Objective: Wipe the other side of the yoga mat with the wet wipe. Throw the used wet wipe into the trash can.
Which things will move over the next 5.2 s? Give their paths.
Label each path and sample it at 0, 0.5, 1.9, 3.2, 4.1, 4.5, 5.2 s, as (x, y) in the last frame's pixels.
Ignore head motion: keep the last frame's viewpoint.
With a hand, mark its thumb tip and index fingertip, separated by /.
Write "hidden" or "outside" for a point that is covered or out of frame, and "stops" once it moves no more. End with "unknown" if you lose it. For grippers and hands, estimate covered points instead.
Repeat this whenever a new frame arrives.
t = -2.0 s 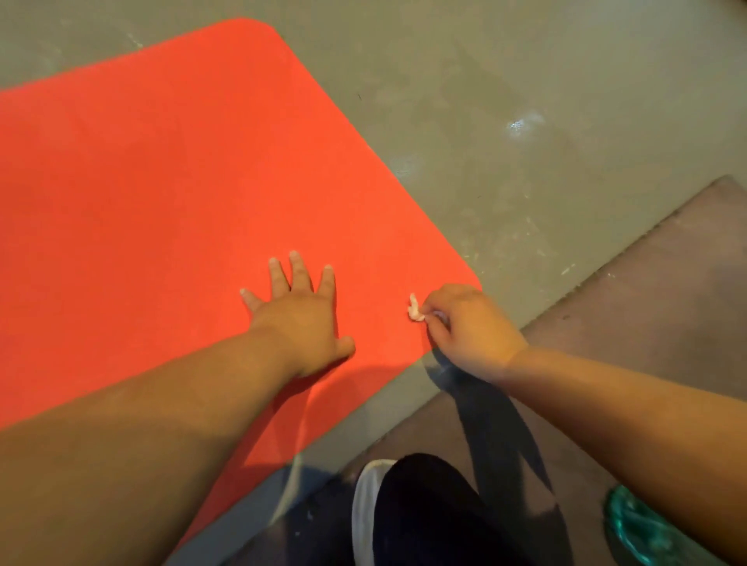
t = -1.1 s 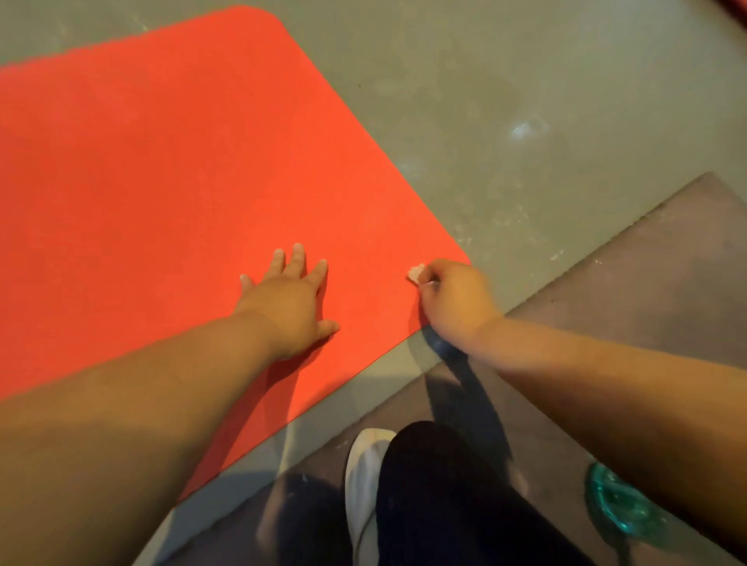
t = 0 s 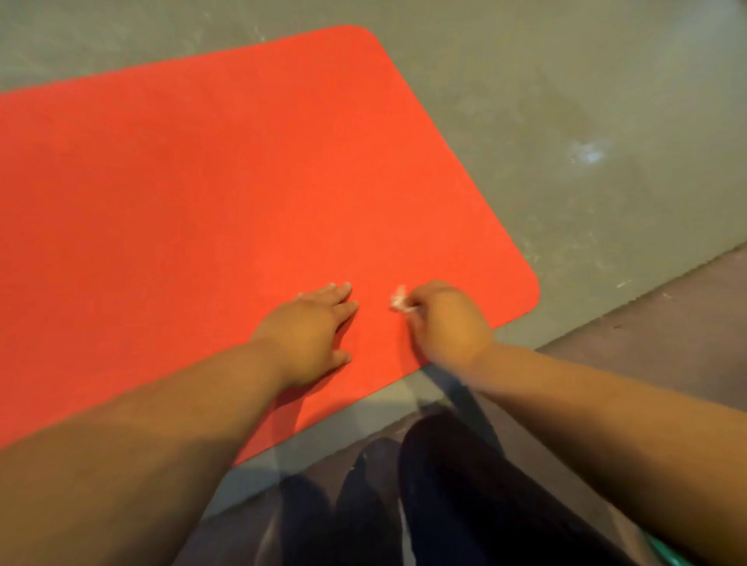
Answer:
crumpled white wet wipe: (402, 301) (342, 334) (217, 63) hidden hidden hidden hidden
left hand: (353, 348)/(359, 293) (347, 337)/(351, 306) (216, 68)/(193, 38) unknown
right hand: (415, 311)/(404, 309) (359, 347)/(346, 348) (239, 84)/(232, 74) unknown

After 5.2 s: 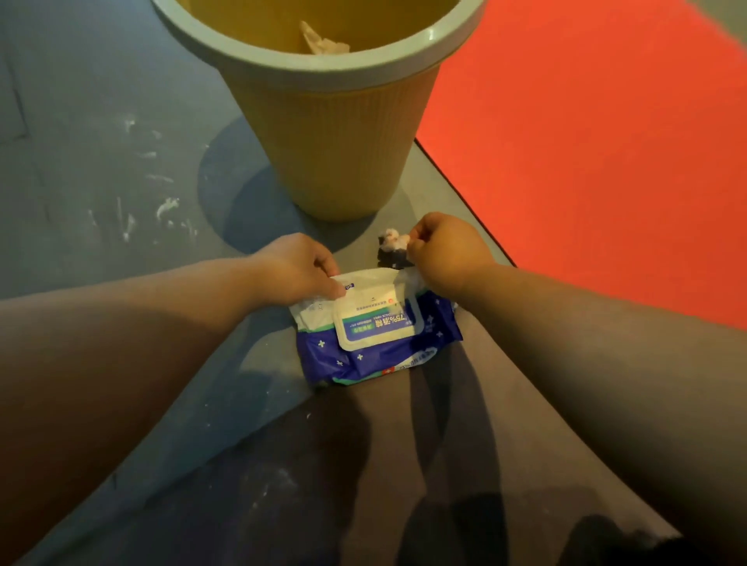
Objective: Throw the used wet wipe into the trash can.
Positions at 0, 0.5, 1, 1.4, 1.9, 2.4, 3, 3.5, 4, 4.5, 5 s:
crumpled white wet wipe: (393, 242) (382, 240) (474, 231) (476, 248) (457, 246) (538, 201) (620, 12) (424, 93) (413, 92) (429, 84) (438, 77)
crumpled white wet wipe: hidden hidden hidden hidden hidden hidden (391, 78) (391, 78) (391, 78) (395, 87) (434, 94)
red yoga mat: (607, 163) (607, 163) (607, 163) (607, 163) (607, 163) (684, 183) outside (674, 61) (597, 77) (590, 87) (650, 58)
blue and white wet wipe pack: (376, 324) (404, 319) (414, 265) (402, 285) (361, 275) (436, 268) stops
left hand: (349, 291)/(340, 283) (315, 281)/(331, 269) (358, 217)/(359, 222) (350, 232)/(340, 250) (440, 252)/(438, 230) (489, 181)/(459, 164) (517, 170)/(519, 155) (447, 154)/(446, 119) (393, 125)/(383, 82) (389, 119)/(389, 98) (434, 93)/(427, 100)
right hand: (414, 242)/(406, 241) (407, 233)/(401, 227) (500, 237)/(494, 239) (502, 262)/(496, 258) (491, 242)/(481, 243) (562, 217)/(563, 201) (649, 40)/(591, 42) (438, 124)/(425, 115) (436, 133)/(418, 110) (451, 119)/(426, 95) (448, 97)/(439, 94)

